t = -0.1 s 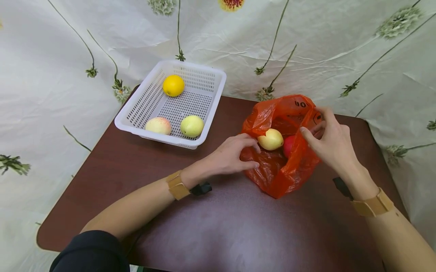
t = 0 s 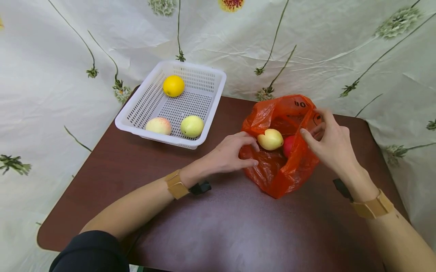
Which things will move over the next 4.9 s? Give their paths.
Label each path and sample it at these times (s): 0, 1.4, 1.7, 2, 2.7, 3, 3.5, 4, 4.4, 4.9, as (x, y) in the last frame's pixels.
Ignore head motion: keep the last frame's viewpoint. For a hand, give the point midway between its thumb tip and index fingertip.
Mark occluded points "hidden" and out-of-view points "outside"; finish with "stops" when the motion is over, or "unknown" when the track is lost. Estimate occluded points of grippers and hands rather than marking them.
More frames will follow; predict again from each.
red plastic bag: (283, 146) (283, 146) (283, 144) (285, 141) (284, 132) (283, 133) (286, 139) (288, 144) (286, 155) (282, 159)
pale yellow pear: (270, 139) (270, 139) (270, 139) (270, 139) (267, 138) (261, 143) (254, 143) (246, 153) (245, 163) (242, 180)
left hand: (248, 157) (243, 134) (243, 132) (243, 130) (236, 125) (234, 123) (223, 121) (215, 121) (207, 126) (244, 157)
right hand: (298, 121) (283, 165) (288, 162) (293, 156) unknown

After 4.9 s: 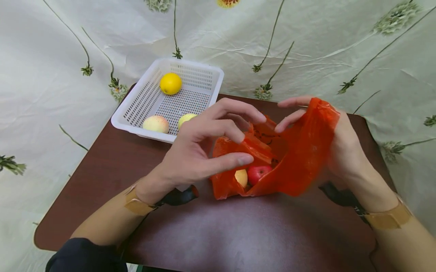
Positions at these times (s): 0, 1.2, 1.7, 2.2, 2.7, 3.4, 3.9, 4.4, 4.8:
red plastic bag: (279, 157) (267, 166) (261, 170) (257, 171) (254, 170) (252, 164) stops
left hand: (240, 156) (261, 163) (253, 153) (253, 153) (252, 149) (248, 134) (248, 138) (246, 143) (246, 150)
right hand: (290, 106) (249, 118) (258, 136) (246, 163) (247, 162) (246, 161) (249, 155) (255, 150) (258, 148)

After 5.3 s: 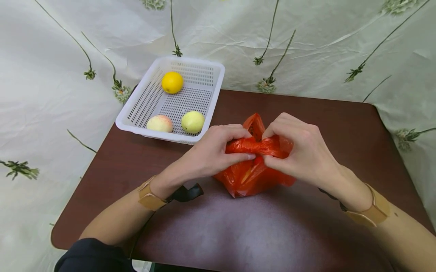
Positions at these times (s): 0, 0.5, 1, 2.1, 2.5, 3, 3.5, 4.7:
left hand: (246, 153) (244, 156) (244, 154) (244, 156) (241, 152) (234, 144) (229, 139) (222, 131)
right hand: (257, 146) (254, 147) (250, 140) (246, 156) (247, 153) (251, 152) (252, 153) (254, 166)

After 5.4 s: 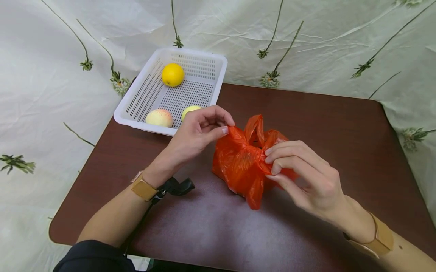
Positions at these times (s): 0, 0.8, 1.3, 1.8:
left hand: (222, 127) (215, 121) (212, 118) (210, 115)
right hand: (264, 175) (263, 185) (264, 194) (265, 191)

